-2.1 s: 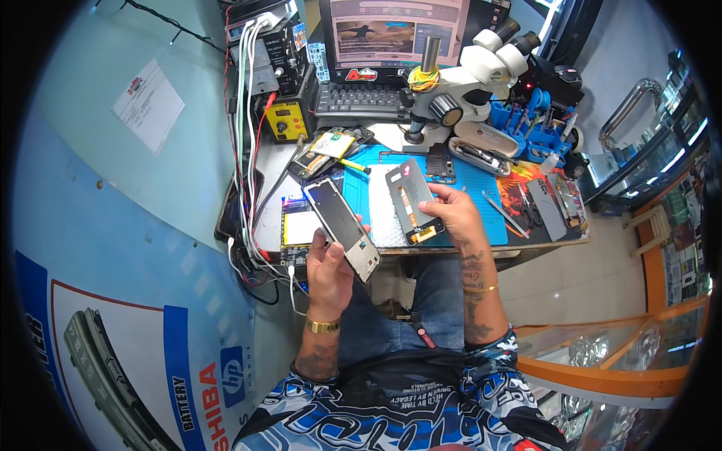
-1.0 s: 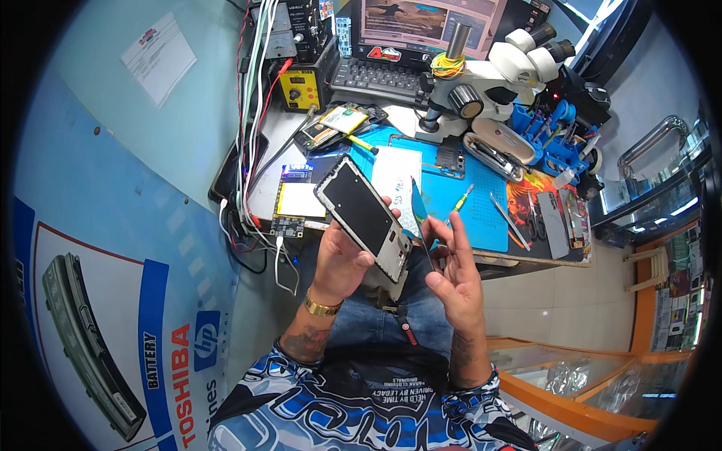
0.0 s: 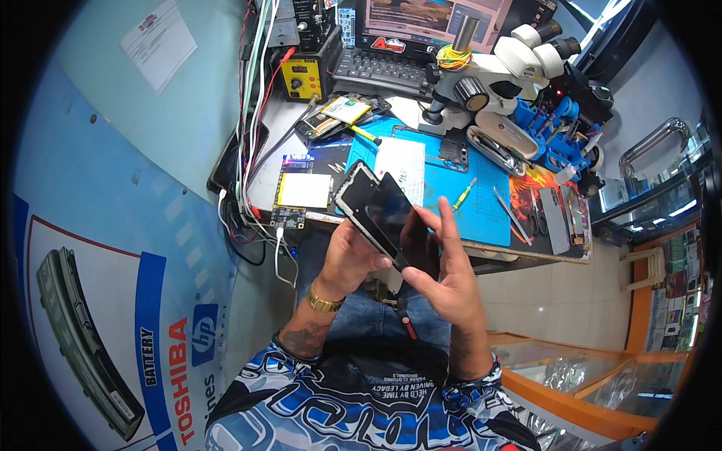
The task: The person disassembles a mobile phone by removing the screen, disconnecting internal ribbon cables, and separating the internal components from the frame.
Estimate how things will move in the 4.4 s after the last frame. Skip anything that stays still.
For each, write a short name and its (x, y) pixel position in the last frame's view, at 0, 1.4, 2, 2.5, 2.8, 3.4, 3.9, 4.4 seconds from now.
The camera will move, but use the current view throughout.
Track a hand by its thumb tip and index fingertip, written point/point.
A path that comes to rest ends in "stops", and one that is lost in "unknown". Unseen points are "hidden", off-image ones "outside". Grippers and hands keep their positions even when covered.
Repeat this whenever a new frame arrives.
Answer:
phone chassis with exposed circuit board: (361, 203) hidden hidden hidden hidden hidden hidden (393, 321)
black phone screen panel: (402, 225) (353, 235) (363, 237) (362, 243) (365, 246) (362, 250) (375, 271) (383, 311)
left hand: (388, 266)/(384, 212) (326, 255)/(376, 203) (338, 261)/(385, 206) (335, 268)/(384, 212) (336, 270)/(387, 220) (342, 287)/(384, 229) (357, 308)/(390, 254) (392, 357)/(386, 305)
right hand: (405, 275)/(438, 199) (388, 291)/(380, 271) (390, 290)/(382, 277) (386, 296)/(377, 283) (386, 289)/(376, 280) (391, 284)/(393, 259) (391, 287)/(409, 240) (409, 332)/(410, 283)

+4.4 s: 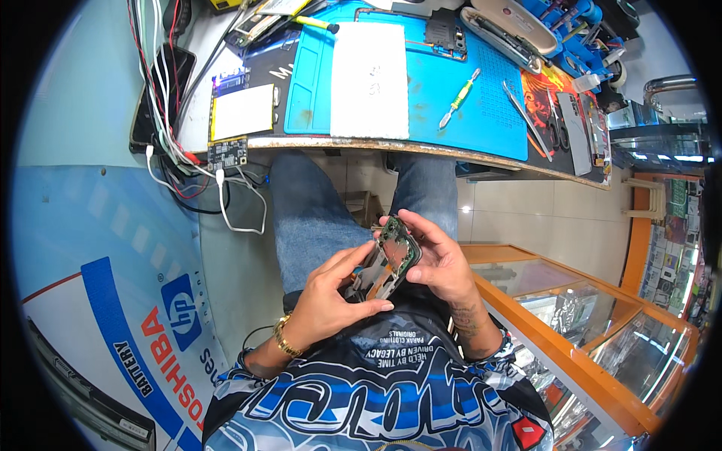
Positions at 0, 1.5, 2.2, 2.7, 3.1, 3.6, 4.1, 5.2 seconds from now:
phone chassis with exposed circuit board: (384, 262) (406, 285) (410, 282) (408, 286) (405, 283) (376, 240) (323, 131) (334, 161)
black phone screen panel: (370, 250) (416, 247) (427, 247) (430, 252) (433, 256) (396, 232) (367, 146) (339, 131)
left hand: (387, 308)/(373, 241) (395, 312)/(386, 276) (395, 311)/(389, 276) (395, 315)/(390, 278) (396, 315)/(391, 276) (390, 290)/(385, 214) (318, 190)/(394, 139) (341, 186)/(351, 121)
right hand: (405, 277)/(401, 209) (433, 261)/(437, 255) (447, 260)/(451, 258) (446, 276)/(453, 271) (500, 237)/(500, 239) (452, 253)/(473, 205) (379, 257)/(366, 245) (374, 222)/(377, 212)

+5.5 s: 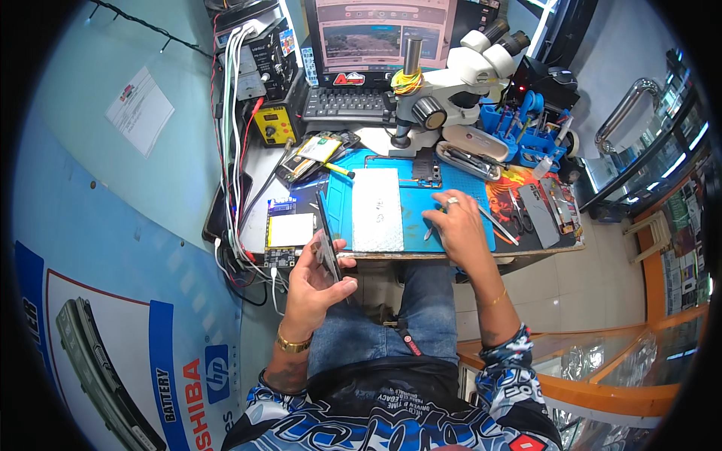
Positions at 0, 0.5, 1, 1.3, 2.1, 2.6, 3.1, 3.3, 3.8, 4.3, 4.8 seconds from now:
phone chassis with exposed circuit board: (323, 255) (310, 269) (302, 285) (301, 277) (407, 224) (411, 228) (397, 229) (403, 232) (412, 233) stops
black phone screen panel: (328, 237) (316, 245) (307, 259) (307, 255) (414, 245) (413, 249) hidden hidden hidden hidden hidden
white bubble wrap sleeve: (377, 210) (377, 210) (376, 209) (381, 216) (395, 211) (402, 208) stops
green-handled metal pry tool: (435, 225) (439, 221) hidden hidden (462, 218) (468, 222) (475, 227) stops
left hand: (352, 284)/(332, 236) (338, 294)/(320, 248) (329, 308)/(310, 260) (330, 308)/(308, 252) (376, 249)/(401, 215) (382, 254)/(401, 214) (392, 239)/(383, 235) (398, 228)/(392, 219) (408, 229)/(410, 215) (400, 227)/(408, 219) (399, 230)/(408, 223)
right hand: (439, 220)/(428, 216) (442, 222)/(440, 221) (381, 188)/(378, 158) (400, 183)/(397, 160) (458, 225)/(465, 202) (457, 217)/(455, 203) (416, 219)/(417, 200) (420, 218)/(418, 200) (421, 214)/(420, 194) (434, 215)/(432, 196) (433, 242)/(426, 224)

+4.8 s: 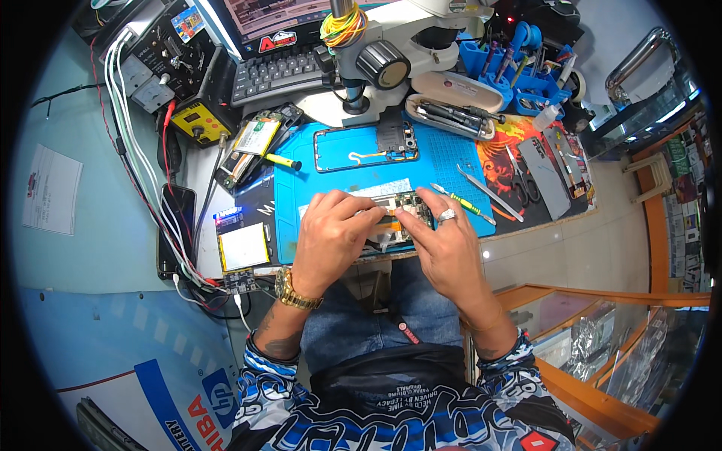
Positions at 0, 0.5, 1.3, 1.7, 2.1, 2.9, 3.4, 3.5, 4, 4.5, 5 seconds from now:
right hand: (415, 231)/(404, 211) (407, 236)/(404, 210) (405, 236)/(406, 209) (405, 249)/(409, 213) stops

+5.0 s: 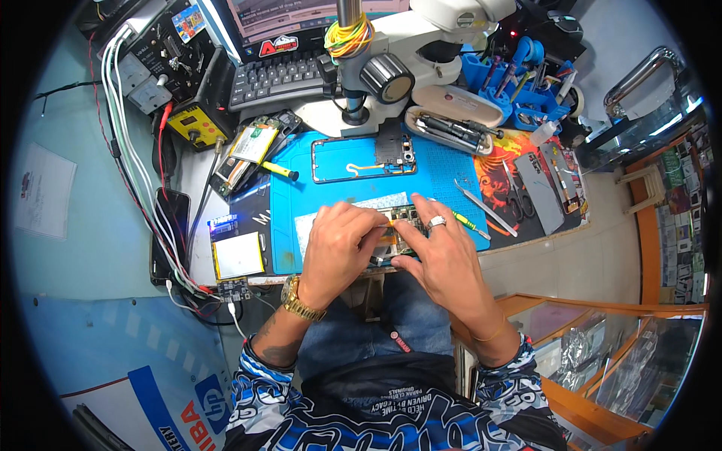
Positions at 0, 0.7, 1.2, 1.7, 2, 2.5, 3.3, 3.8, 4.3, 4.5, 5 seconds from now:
phone chassis with exposed circuit board: (389, 236) (381, 236) (388, 240) (405, 248) (416, 233) (385, 220) (366, 232) (364, 239) (360, 232) (361, 232) (343, 223)
white bubble wrap sleeve: (363, 204) (363, 204) (363, 204) (341, 236) (340, 236) (343, 235) (308, 214) stops
left hand: (378, 231)/(381, 222) (366, 238)/(357, 214) (364, 269)/(348, 246) (326, 257)/(309, 237) (323, 254)/(303, 233) (307, 220)/(310, 201) (321, 240)/(327, 228) (330, 224)/(326, 227) (332, 224)/(328, 227) (333, 226)/(328, 226) (330, 234)/(327, 230)
right hand: (400, 260)/(403, 221) (400, 259)/(403, 220) (377, 306)/(382, 287) (417, 296)/(408, 285) (456, 268)/(444, 249) (442, 232)/(426, 220) (406, 240)/(405, 228) (407, 256)/(406, 238) (386, 271)/(373, 256) (385, 268)/(371, 254) (363, 245)/(345, 229)

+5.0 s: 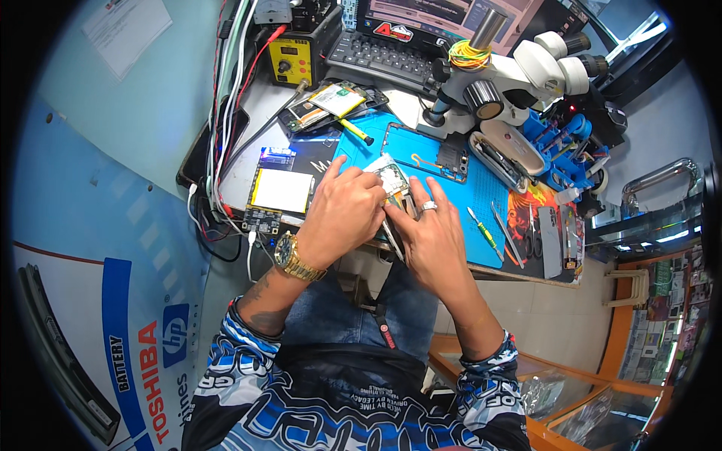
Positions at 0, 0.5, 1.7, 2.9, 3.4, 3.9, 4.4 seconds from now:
left hand: (377, 205)/(376, 200) (371, 225)/(386, 213) (374, 219)/(386, 203) (373, 223)/(387, 202) (368, 220)/(381, 207) (369, 221)/(379, 208) (372, 223)/(380, 202)
right hand: (402, 225)/(392, 206) (407, 217)/(392, 196) (400, 233)/(405, 190) (402, 237)/(390, 218) (399, 244)/(388, 220) (404, 255)/(393, 240) (388, 258)/(400, 229)

